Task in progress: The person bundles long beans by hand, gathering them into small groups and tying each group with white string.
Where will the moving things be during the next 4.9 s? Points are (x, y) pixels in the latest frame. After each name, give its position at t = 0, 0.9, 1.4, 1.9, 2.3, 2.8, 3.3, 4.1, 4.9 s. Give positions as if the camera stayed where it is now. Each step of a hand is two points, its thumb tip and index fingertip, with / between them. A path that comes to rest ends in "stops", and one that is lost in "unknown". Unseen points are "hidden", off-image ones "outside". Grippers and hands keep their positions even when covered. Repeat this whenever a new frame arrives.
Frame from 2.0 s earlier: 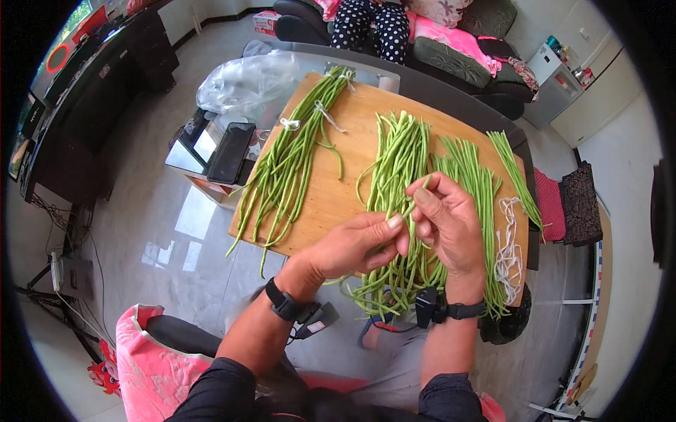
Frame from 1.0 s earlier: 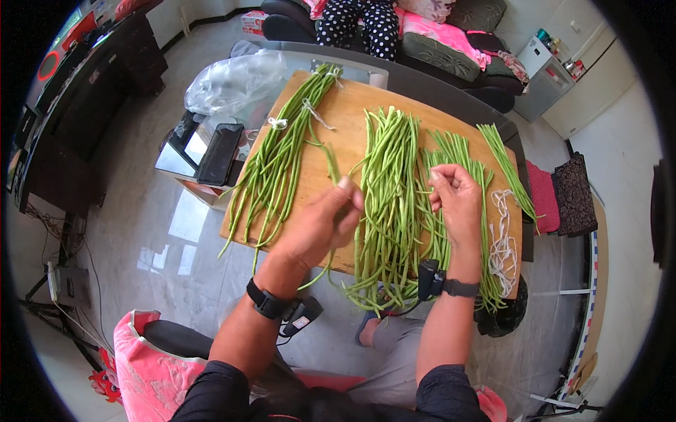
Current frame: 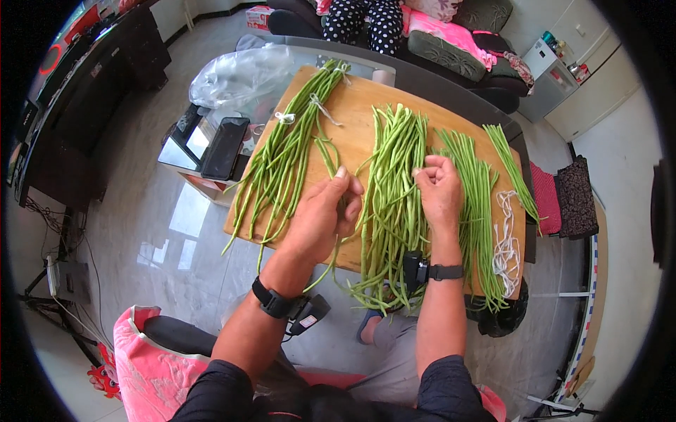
bunch of long green beans: (340, 195) (337, 198) (329, 189) (341, 188) (375, 207) (379, 215) (384, 219) (287, 198) (320, 198)
left hand: (344, 170)/(360, 191) (338, 168)/(363, 179) (316, 155)/(342, 144) (344, 166)/(372, 175) (379, 196)/(398, 220) (388, 207)/(403, 237) (392, 223)/(394, 253) (278, 146)/(291, 155) (317, 163)/(332, 176)
right hand: (417, 169)/(423, 164) (416, 166)/(416, 175) (380, 216)/(385, 220) (376, 228)/(381, 217) (406, 182)/(399, 190) (398, 185)/(398, 196) (384, 201)/(384, 213) (435, 169)/(429, 162) (412, 168)/(418, 160)

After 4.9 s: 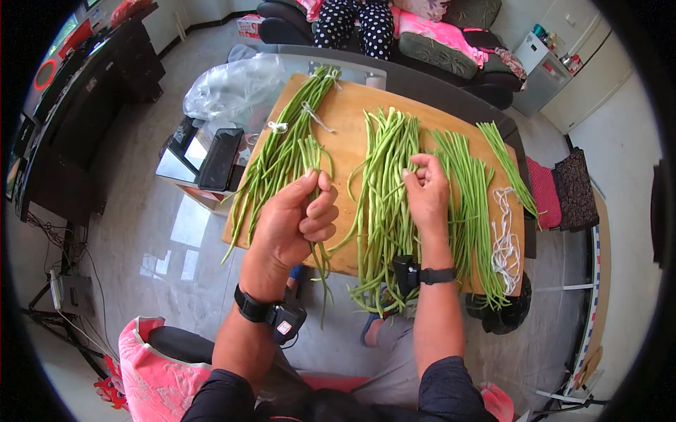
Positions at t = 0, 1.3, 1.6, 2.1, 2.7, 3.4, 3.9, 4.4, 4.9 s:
bunch of long green beans: (314, 206) (302, 185) (303, 185) (304, 184) (330, 193) (367, 205) (260, 204) (285, 205) (300, 209)
left hand: (309, 172)/(324, 184) (289, 163)/(312, 156) (285, 159)/(309, 152) (281, 158)/(306, 153) (334, 180)/(355, 186) (372, 204)/(387, 216) (236, 158)/(248, 153) (277, 164)/(295, 167) (295, 169)/(312, 174)
right hand: (406, 171)/(411, 163) (336, 245)/(339, 227) (335, 248)/(338, 236) (334, 254)/(340, 243) (381, 196)/(384, 202) (384, 192)/(394, 199) (450, 164)/(449, 165) (392, 191)/(394, 184) (385, 197)/(400, 192)

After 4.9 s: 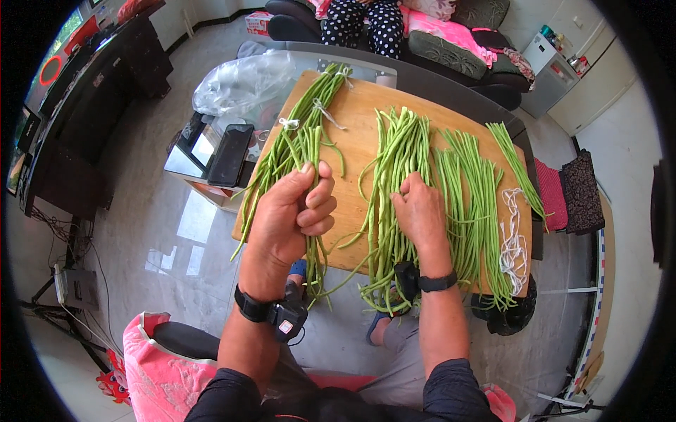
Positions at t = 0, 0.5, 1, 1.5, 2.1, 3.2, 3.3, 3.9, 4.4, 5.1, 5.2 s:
bunch of long green beans: (313, 206) (333, 204) (322, 201) (315, 195) (301, 198) (334, 207) (329, 207) (334, 205) (316, 199) (309, 203) (302, 200)
left hand: (308, 166)/(325, 171) (336, 176)/(349, 184) (310, 167)/(327, 170) (301, 163)/(319, 164) (291, 160)/(309, 163) (332, 172)/(348, 185) (328, 172)/(345, 183) (330, 173)/(345, 173) (298, 167)/(316, 159) (294, 159)/(312, 164) (292, 158)/(310, 164)
right hand: (396, 195)/(410, 191) (410, 186)/(414, 186) (353, 258)/(362, 249) (363, 267)/(361, 258) (358, 271)/(360, 257) (425, 178)/(429, 182) (427, 176)/(429, 180) (387, 195)/(392, 202) (347, 236)/(360, 238) (337, 255)/(350, 249) (360, 231)/(368, 232)

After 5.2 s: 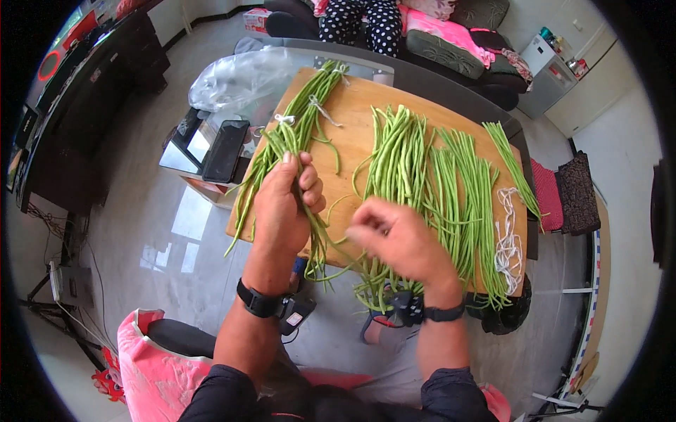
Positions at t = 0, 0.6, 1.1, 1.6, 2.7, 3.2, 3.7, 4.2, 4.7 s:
bunch of long green beans: (300, 195) (319, 199) (322, 201) (327, 200) (326, 195) (321, 192) (327, 189) (379, 207) (383, 207)
left hand: (291, 152)/(309, 158) (313, 159)/(329, 167) (320, 163)/(334, 171) (322, 163)/(337, 173) (309, 160)/(333, 162) (300, 155)/(321, 156) (312, 153)/(326, 160) (380, 190)/(401, 194) (387, 194)/(399, 194)
right hand: (359, 228)/(367, 229) (422, 184)/(431, 191) (420, 183)/(429, 191) (423, 181)/(431, 187) (359, 241)/(378, 231) (362, 248)/(382, 238) (353, 247)/(364, 240) (404, 188)/(407, 195) (400, 188)/(409, 194)

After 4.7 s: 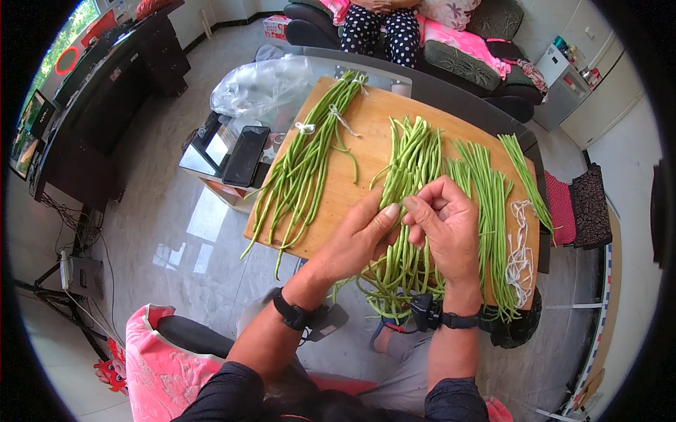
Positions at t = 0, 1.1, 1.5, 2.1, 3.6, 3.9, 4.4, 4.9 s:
bunch of long green beans: (393, 216) (341, 209) (334, 209) (342, 210) (328, 198) (324, 203) (312, 200) hidden
left hand: (397, 204)/(409, 204) (343, 175)/(359, 189) (336, 172)/(350, 186) (350, 175)/(354, 195) (317, 161)/(338, 163) (309, 160)/(330, 163) (299, 157)/(319, 161) unknown
right hand: (409, 198)/(418, 204) (477, 184)/(474, 182) (435, 191)/(441, 181) (443, 175)/(446, 162) (359, 235)/(356, 226) (354, 234)/(349, 222) (398, 216)/(395, 208) (445, 195)/(447, 189)

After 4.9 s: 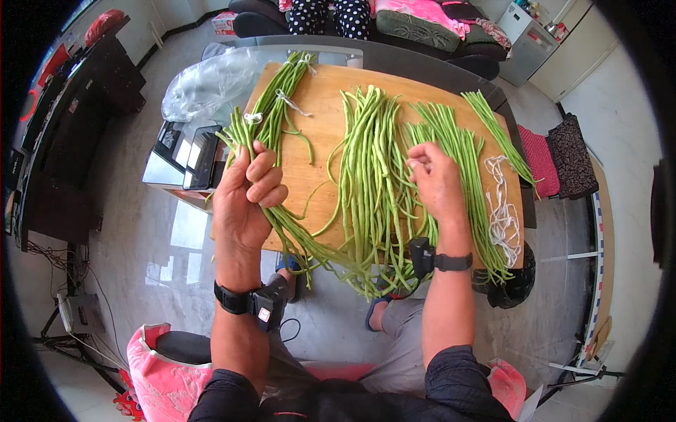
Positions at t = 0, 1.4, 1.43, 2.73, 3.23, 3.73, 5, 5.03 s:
bunch of long green beans: hidden (309, 201) (310, 201) (331, 198) (328, 197) (343, 194) (264, 194) (261, 194)
right hand: (411, 162)/(411, 155) (341, 237)/(343, 224) (342, 233)/(344, 221) (374, 160)/(362, 169) (360, 178)/(357, 189) (349, 188)/(356, 197) (453, 142)/(452, 147) (453, 142)/(452, 147)

